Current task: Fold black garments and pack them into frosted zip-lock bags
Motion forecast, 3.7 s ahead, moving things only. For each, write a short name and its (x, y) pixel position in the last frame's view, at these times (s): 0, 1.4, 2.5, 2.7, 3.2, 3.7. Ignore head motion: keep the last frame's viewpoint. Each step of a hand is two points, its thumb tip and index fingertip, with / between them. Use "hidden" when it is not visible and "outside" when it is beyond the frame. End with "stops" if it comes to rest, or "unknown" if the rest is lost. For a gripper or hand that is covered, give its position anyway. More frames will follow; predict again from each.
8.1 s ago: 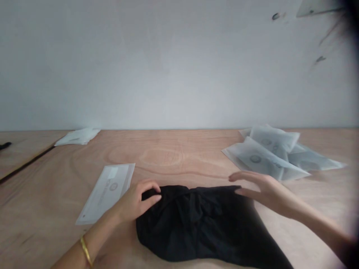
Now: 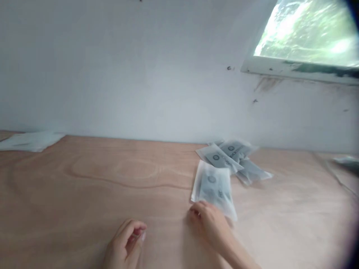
black garment: (214, 190) outside (199, 229) (196, 222) (177, 259) (172, 250)
frosted zip-lock bag: (214, 190) outside (73, 237) (71, 229) (64, 240) (64, 240)
right hand: (195, 210)/(195, 217) (196, 249)/(195, 253) (209, 198)/(204, 194) (204, 203)/(204, 211) (195, 220)/(192, 227) (185, 233)/(182, 244)

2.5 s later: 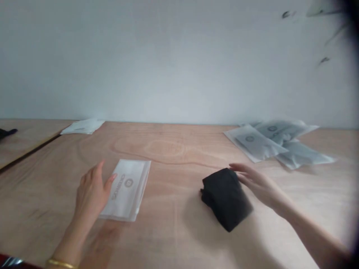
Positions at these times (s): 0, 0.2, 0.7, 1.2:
black garment: (227, 198) (224, 193) (211, 211) (202, 208)
left hand: (121, 172)/(113, 162) (144, 187)/(141, 172) (218, 201)/(229, 188) (188, 195)/(191, 200)
right hand: (240, 173)/(233, 170) (234, 177)/(233, 185) (229, 184)/(225, 190) (214, 198)/(211, 205)

